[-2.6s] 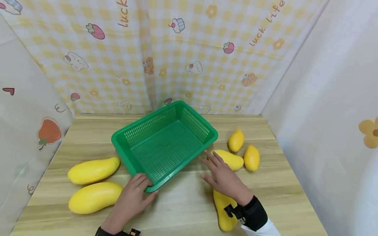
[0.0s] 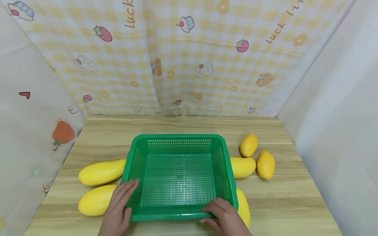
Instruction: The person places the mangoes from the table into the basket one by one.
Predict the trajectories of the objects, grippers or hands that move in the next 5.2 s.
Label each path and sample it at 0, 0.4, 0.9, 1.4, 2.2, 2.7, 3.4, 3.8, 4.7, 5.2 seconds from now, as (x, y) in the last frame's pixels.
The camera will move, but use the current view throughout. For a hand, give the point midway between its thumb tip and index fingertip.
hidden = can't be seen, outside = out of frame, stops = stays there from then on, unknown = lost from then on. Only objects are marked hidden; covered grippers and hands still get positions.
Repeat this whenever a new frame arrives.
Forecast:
green plastic basket: (179, 178) (180, 184) stops
plump yellow mango: (101, 200) (101, 200) (101, 200) (101, 200) (101, 200) (108, 200) (102, 193) (100, 181) (140, 158) (153, 152)
left hand: (127, 195) (126, 202) (125, 202) (106, 196) (113, 199) (111, 200) (95, 192) (93, 182) (137, 159) (150, 153)
right hand: (198, 219) (199, 228) (211, 211) (233, 193) (234, 199) stops

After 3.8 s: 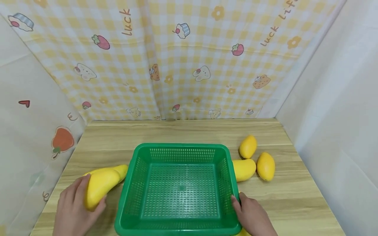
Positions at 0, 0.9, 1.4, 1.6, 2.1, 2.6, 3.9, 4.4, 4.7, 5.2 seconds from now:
plump yellow mango: (99, 187) (137, 165) (150, 158) (160, 157) (169, 158) (172, 164) (168, 171) (168, 170) (168, 172) (163, 172)
left hand: (93, 188) (135, 165) (148, 158) (159, 158) (167, 159) (170, 166) (168, 173) (168, 173) (166, 175) (152, 174)

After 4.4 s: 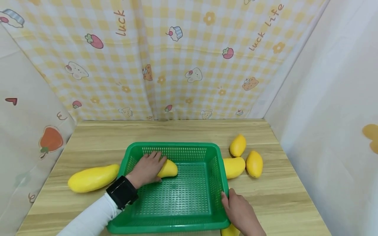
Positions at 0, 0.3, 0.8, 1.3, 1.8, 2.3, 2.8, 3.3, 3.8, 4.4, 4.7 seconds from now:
long yellow mango: (93, 178) (93, 178) (93, 178) (93, 178) (93, 178) (101, 174) stops
left hand: (161, 171) (159, 173) (145, 172) (122, 166) (104, 173) (97, 177) (97, 178) (95, 180) (95, 180) (94, 181) (92, 182)

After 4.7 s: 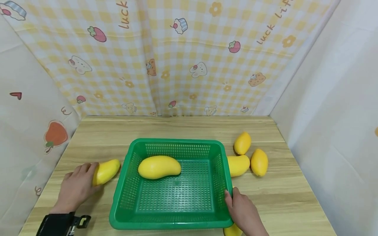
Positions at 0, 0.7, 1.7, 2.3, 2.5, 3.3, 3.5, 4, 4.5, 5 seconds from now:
long yellow mango: (102, 173) (97, 178) (97, 177) (97, 177) (95, 175) (102, 160) (111, 158) (132, 157) (154, 163) (164, 177)
left hand: (95, 178) (95, 180) (92, 180) (91, 181) (89, 179) (96, 164) (104, 162) (126, 160) (150, 166) (159, 179)

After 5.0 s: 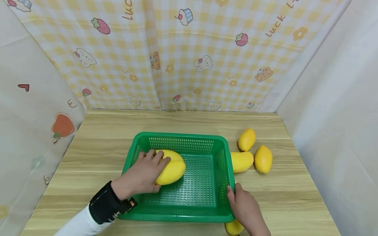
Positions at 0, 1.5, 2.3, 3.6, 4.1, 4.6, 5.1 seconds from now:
long yellow mango: (165, 173) (163, 178) (163, 179) (160, 179) stops
left hand: (162, 174) (161, 181) (162, 184) (135, 172) (125, 173) (124, 175) (125, 176)
right hand: (229, 192) (228, 192) (229, 192) (229, 192) (228, 192) (228, 192) (237, 187)

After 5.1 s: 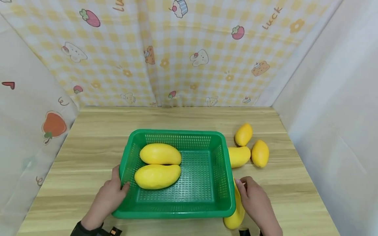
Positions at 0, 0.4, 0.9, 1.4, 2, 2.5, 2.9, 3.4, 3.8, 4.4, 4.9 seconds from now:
large yellow mango: (237, 210) (237, 210) (237, 210) (235, 200) (234, 199) (232, 199) (239, 191) (230, 177) (202, 171) (173, 166) (174, 160)
right hand: (235, 183) (240, 184) (238, 189) (234, 194) (233, 192) (231, 192) (247, 185) (246, 170) (224, 162) (201, 157) (194, 155)

